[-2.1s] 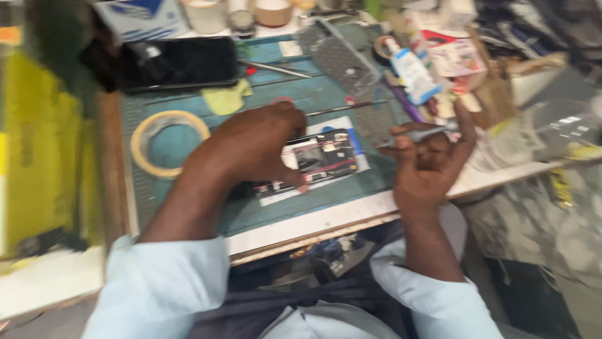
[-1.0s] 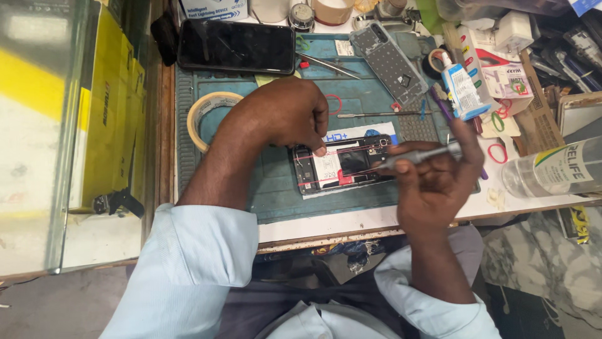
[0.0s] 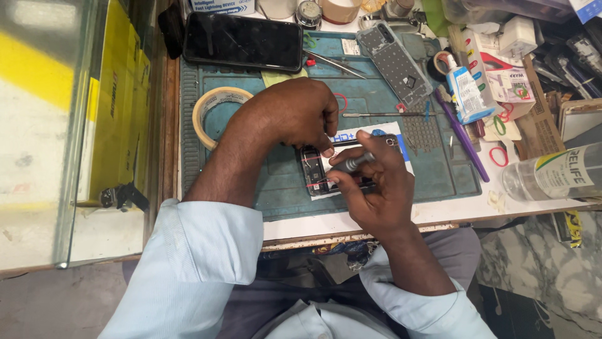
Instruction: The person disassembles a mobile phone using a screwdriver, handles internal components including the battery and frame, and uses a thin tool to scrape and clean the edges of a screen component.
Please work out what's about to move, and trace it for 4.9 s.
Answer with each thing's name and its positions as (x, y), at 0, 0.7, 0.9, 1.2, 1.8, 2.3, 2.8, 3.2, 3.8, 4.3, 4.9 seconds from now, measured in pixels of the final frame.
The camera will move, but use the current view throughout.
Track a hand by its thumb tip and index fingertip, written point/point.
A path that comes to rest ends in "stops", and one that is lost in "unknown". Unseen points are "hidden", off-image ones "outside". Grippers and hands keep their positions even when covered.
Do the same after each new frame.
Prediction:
grey precision screwdriver: (355, 163) (337, 167) (342, 171) (341, 167) (345, 172) (391, 163) (432, 139) (444, 165) stops
opened phone with red rubber bands: (350, 166) (350, 166) (350, 166) (350, 166) (350, 166) (350, 166) (350, 166) (350, 166) (350, 166) (359, 166) (379, 158)
left hand: (322, 151)/(324, 136) (329, 154)/(332, 134) (326, 156)/(331, 137) (328, 146)/(339, 133) (333, 155)/(337, 137) (336, 158)/(339, 137) (346, 162)/(340, 144) (349, 140)/(343, 131) (361, 129)/(359, 125) (366, 142)/(360, 132) (400, 145)/(387, 139)
right hand: (333, 172)/(361, 131) (335, 182)/(346, 137) (330, 182)/(354, 136) (342, 192)/(352, 143) (348, 183)/(365, 145) (389, 167)/(440, 123) (435, 152)/(450, 125) (431, 89)/(436, 76) (433, 125)/(432, 114) (415, 199)/(401, 135) (439, 189)/(429, 119)

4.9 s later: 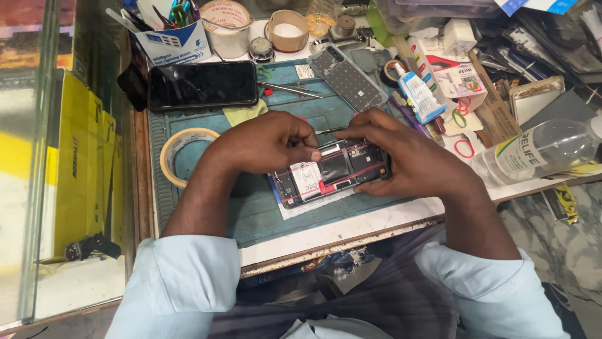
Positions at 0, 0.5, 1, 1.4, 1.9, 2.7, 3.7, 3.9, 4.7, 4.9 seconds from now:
opened phone with red rubber bands: (331, 170) (342, 150) (350, 128) (336, 127) (327, 133) (337, 148) (331, 171) stops
grey dotted phone back cover: (347, 80) (347, 80) (347, 80) (347, 80) (347, 80) (353, 79) (338, 88) (330, 102) (330, 119) (329, 116)
left hand: (321, 160)/(315, 155) (331, 126)/(329, 134) (342, 169)/(358, 117) (339, 132)/(347, 150) (334, 101)/(363, 140) (349, 179)/(349, 122) (328, 83)/(305, 74) (306, 66)/(301, 58) (291, 88)/(290, 81) (293, 86)/(290, 76)
right hand: (363, 194)/(338, 134) (370, 175)/(366, 108) (375, 140)/(375, 93) (377, 113)/(377, 96) (385, 107)/(373, 93) (385, 101)/(400, 74) (373, 120)/(406, 47) (371, 129)/(392, 61) (365, 148)/(404, 59) (367, 149)/(417, 49)

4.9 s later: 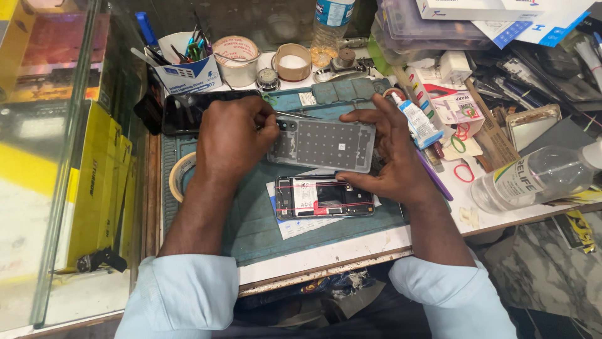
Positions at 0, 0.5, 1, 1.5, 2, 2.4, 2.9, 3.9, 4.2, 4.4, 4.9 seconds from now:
opened phone with red rubber bands: (325, 197) (325, 197) (325, 197) (325, 197) (325, 197) (325, 197) (325, 197) (327, 187) (328, 158) (327, 144) (332, 141)
grey dotted phone back cover: (322, 143) (317, 141) (332, 130) (328, 123) (332, 106) (338, 71) (353, 187) (354, 227) (349, 225) (343, 211) (334, 220)
thin metal scraper with blue tape: hidden hidden hidden hidden hidden hidden (366, 106) (341, 121) (340, 105) (343, 96) (331, 152)
blue and white printed card: (322, 202) (322, 202) (322, 202) (322, 202) (322, 202) (322, 202) (322, 202) (319, 193) (321, 167) (322, 154) (329, 147)
left hand: (272, 123)/(270, 114) (264, 123)/(262, 115) (271, 103)/(272, 105) (273, 99)/(271, 102) (275, 91)/(267, 87) (283, 55)/(283, 60) (298, 152)/(306, 160) (304, 193)/(315, 180) (297, 196)/(308, 176) (299, 189)/(298, 162) (338, 273)/(300, 205)
right hand: (340, 181)/(376, 95) (348, 155)/(356, 102) (365, 145)/(378, 91) (362, 137)/(377, 85) (364, 114)/(377, 62) (395, 83)/(417, 29) (392, 111)/(385, 103) (352, 160)/(339, 111) (345, 144)/(345, 96) (338, 138)/(348, 91) (357, 170)/(331, 152)

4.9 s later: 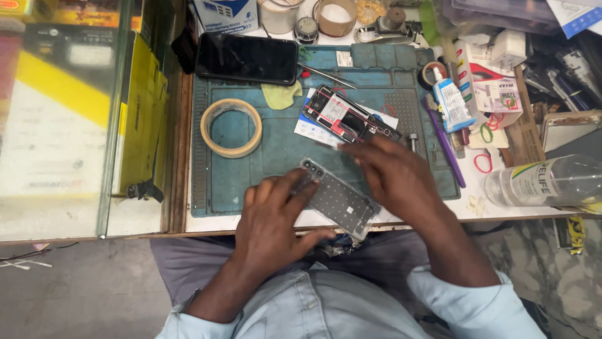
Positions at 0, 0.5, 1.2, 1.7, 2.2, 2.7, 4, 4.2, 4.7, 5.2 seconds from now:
grey dotted phone back cover: (337, 199) (325, 186) (317, 176) (324, 177) (327, 180) (322, 166) (324, 199) (321, 198) (319, 201) (318, 203)
thin metal scraper with blue tape: (344, 148) (317, 155) (309, 144) (312, 144) (316, 148) (310, 134) (288, 160) (284, 159) (275, 138) (308, 137)
left hand: (332, 234)/(313, 183) (321, 222)/(307, 168) (317, 210)/(303, 157) (323, 209)/(310, 159) (325, 211)/(310, 161) (319, 198)/(305, 150) (321, 230)/(305, 176) (317, 230)/(302, 177) (315, 235)/(300, 181) (315, 236)/(300, 183)
right hand: (361, 164)/(344, 148) (346, 172)/(327, 153) (330, 162)/(314, 142) (337, 158)/(317, 143) (339, 157)/(325, 148) (330, 143)/(317, 135) (300, 164)/(300, 154) (296, 161)/(294, 151) (294, 141)/(293, 133) (300, 147)/(299, 129)

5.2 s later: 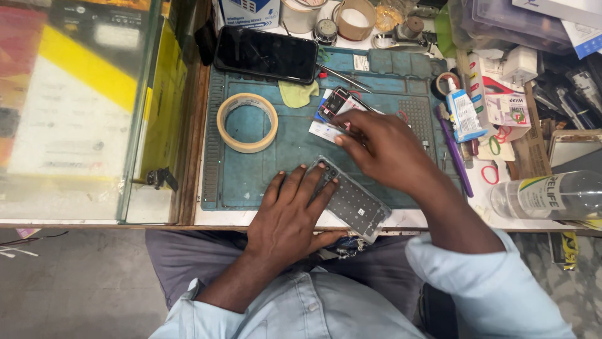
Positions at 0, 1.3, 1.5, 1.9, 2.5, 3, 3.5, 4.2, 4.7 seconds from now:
grey dotted phone back cover: (349, 199) (324, 162) (324, 160) (330, 163) (331, 179) (326, 173) (334, 190) (347, 215) (360, 209)
thin metal scraper with blue tape: (346, 131) (315, 151) (315, 152) (313, 152) (309, 165) (307, 160) (312, 170) (358, 197) (376, 191)
left hand: (344, 233)/(332, 178) (328, 207)/(318, 162) (328, 202)/(316, 163) (320, 205)/(311, 167) (321, 219)/(311, 177) (313, 212)/(307, 174) (319, 229)/(313, 189) (316, 183)/(311, 179) (327, 168)/(319, 156)
right hand: (338, 141)/(336, 122) (339, 185)/(324, 149) (336, 188)/(321, 148) (323, 196)/(317, 148) (324, 205)/(317, 162) (308, 214)/(313, 157) (320, 222)/(319, 167) (360, 208)/(357, 190) (376, 202)/(374, 183)

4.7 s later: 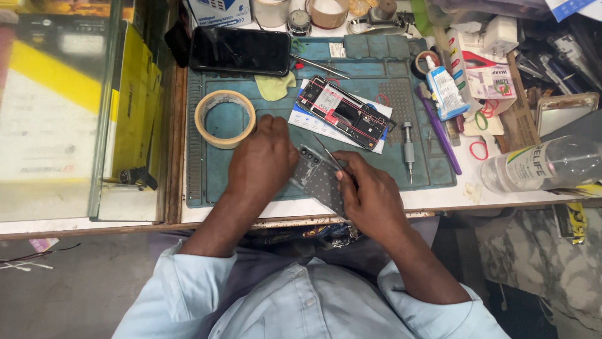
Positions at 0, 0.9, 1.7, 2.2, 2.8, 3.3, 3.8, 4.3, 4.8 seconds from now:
grey dotted phone back cover: (324, 183) (326, 179) (323, 175) (323, 165) (323, 161) (322, 164) (319, 170) (318, 172) (322, 174)
thin metal scraper with blue tape: (339, 163) (400, 184) (385, 182) (380, 165) (375, 161) (360, 167) stops
left hand: (290, 145)/(280, 134) (269, 178)/(268, 164) (281, 172)/(284, 157) (291, 159)/(288, 161) (289, 162)/(286, 157) (278, 159)/(279, 159) (285, 200)/(285, 198) (292, 182)/(288, 174) (292, 176)/(290, 170)
right hand: (339, 174)/(336, 155) (383, 190)/(385, 175) (366, 195)/(366, 180) (360, 171)/(362, 158) (361, 166)/(361, 152) (339, 180)/(350, 159) (340, 186)/(351, 164) (337, 188)/(349, 168) (340, 189)/(352, 170)

